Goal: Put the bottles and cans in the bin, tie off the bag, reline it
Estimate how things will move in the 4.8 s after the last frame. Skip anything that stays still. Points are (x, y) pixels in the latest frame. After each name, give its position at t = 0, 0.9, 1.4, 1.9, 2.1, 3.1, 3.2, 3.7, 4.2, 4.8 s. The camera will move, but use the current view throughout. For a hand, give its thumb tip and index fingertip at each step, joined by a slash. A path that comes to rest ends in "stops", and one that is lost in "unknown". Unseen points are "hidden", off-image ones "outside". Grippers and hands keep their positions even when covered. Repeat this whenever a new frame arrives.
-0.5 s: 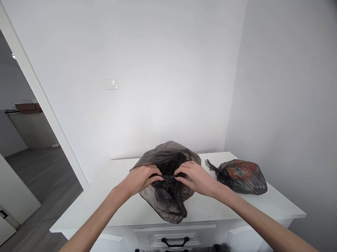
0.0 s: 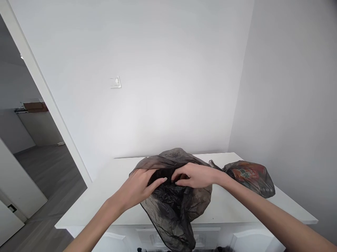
small mauve bin: hidden (172, 186) (172, 186) (175, 188) (175, 184) (209, 157) stops
black bin liner: (172, 193) (171, 184) (174, 187) (173, 186) (173, 182) (209, 147) (209, 146) (212, 147) stops
left hand: (165, 179)/(167, 170) (163, 182)/(157, 152) (162, 209)/(162, 177) (139, 195)/(135, 187) (142, 198)/(138, 191) (142, 200)/(140, 191) (141, 200)/(140, 191) (146, 199)/(144, 189) stops
right hand: (176, 182)/(170, 183) (181, 179)/(175, 153) (198, 208)/(187, 175) (182, 197)/(176, 190) (178, 187)/(180, 187) (210, 146)/(209, 143) (209, 147)/(208, 142) (196, 197)/(195, 187) stops

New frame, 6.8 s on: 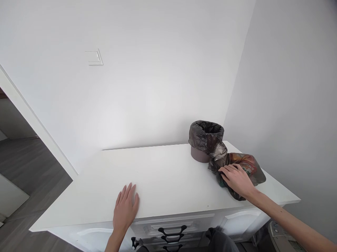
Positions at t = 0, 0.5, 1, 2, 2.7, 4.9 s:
translucent black trash bag: (241, 173) (190, 180) (176, 180) (171, 186) (160, 193) (155, 201)
left hand: (137, 196)/(136, 186) (136, 197)/(135, 187) (169, 206)/(169, 197) (154, 198)/(153, 190) (141, 213)/(142, 205) (85, 159)/(78, 164)
right hand: (224, 172)/(221, 173) (190, 192)/(183, 192) (180, 199)/(170, 193) (179, 197)/(175, 197) (182, 238)/(167, 226) (188, 216)/(183, 214)

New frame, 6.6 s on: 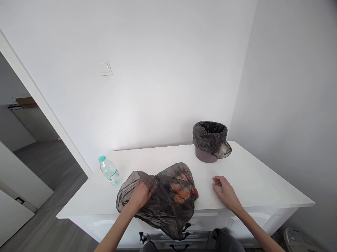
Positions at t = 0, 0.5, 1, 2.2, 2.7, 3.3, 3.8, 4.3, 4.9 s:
translucent black trash bag: (162, 198) (164, 199) (165, 199) (161, 202) (158, 202) (158, 200) (163, 194) (162, 187) (166, 190)
clear bottle with teal cap: hidden hidden hidden (78, 187) (91, 183) (98, 176) stops
left hand: (152, 188)/(155, 187) (155, 187)/(160, 182) (159, 181)/(161, 178) (68, 173)/(66, 179) (94, 167)/(82, 177) (104, 185)/(100, 186) (158, 192)/(160, 194) unknown
right hand: (214, 184)/(213, 181) (210, 184)/(208, 181) (178, 189)/(173, 183) (174, 187)/(169, 181) (182, 184)/(177, 179) (172, 211)/(171, 201) (182, 192)/(185, 196) (185, 200)/(184, 184) (184, 196)/(184, 185)

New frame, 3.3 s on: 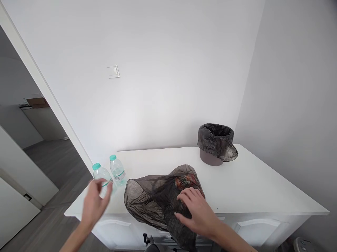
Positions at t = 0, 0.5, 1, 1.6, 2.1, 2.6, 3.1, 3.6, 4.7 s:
translucent black trash bag: (164, 200) (169, 194) (169, 187) (172, 191) (171, 193) (172, 192) (176, 191) (175, 190) (178, 199)
orange soda can: hidden hidden hidden (125, 190) (91, 198) (103, 185) stops
left hand: (113, 183)/(108, 184) (164, 193)/(166, 195) unknown
right hand: (179, 212)/(177, 202) (189, 192)/(192, 197) (192, 202)/(190, 185) (190, 198)/(190, 186) (190, 199)/(190, 187) (197, 199)/(195, 183) (205, 183)/(204, 184) (200, 184)/(200, 188) (205, 182)/(205, 187)

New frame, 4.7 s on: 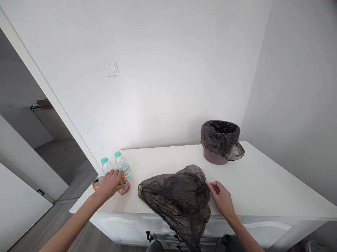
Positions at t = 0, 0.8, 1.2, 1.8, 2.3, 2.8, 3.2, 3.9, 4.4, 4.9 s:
translucent black trash bag: (179, 200) (176, 201) (180, 196) (159, 212) (168, 190) (181, 198) (181, 194) (184, 194) (181, 190) (184, 192)
left hand: (122, 184)/(123, 178) (126, 180)/(125, 171) (165, 193)/(180, 208) (136, 202)/(136, 200) (145, 170)/(142, 162) (168, 176)/(169, 162) (165, 182)/(168, 172) (158, 224)/(177, 212) (151, 179)/(152, 164) (180, 195)/(179, 181)
right hand: (208, 183)/(208, 188) (192, 207)/(190, 196) (190, 229)/(192, 231) (189, 199)/(186, 187) (209, 179)/(214, 179) (202, 188)/(196, 173) (192, 192)/(192, 178) (225, 224)/(212, 192) (218, 187)/(214, 178) (199, 189)/(195, 179)

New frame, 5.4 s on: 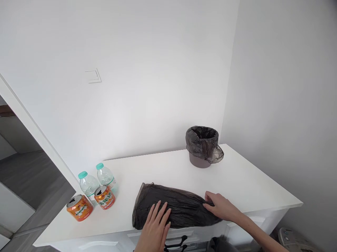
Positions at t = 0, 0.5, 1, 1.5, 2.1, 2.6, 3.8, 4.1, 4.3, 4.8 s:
translucent black trash bag: (173, 208) (167, 212) (163, 214) (155, 214) (151, 210) (159, 207) (233, 177) stops
left hand: (167, 224)/(173, 209) (177, 240)/(182, 238) (169, 239)/(174, 224) (144, 219)/(145, 214) (154, 219)/(153, 203) (141, 208)/(143, 200) (145, 202)/(142, 193) (150, 196)/(148, 187) (153, 195)/(150, 185) (153, 196)/(151, 186)
right hand: (206, 205)/(207, 204) (168, 184)/(167, 196) (159, 192)/(158, 190) (167, 209)/(168, 213) (157, 208)/(152, 198) (171, 201)/(172, 197) (223, 182)/(222, 175) (210, 187)/(205, 185) (200, 188)/(201, 194) (204, 182)/(204, 187)

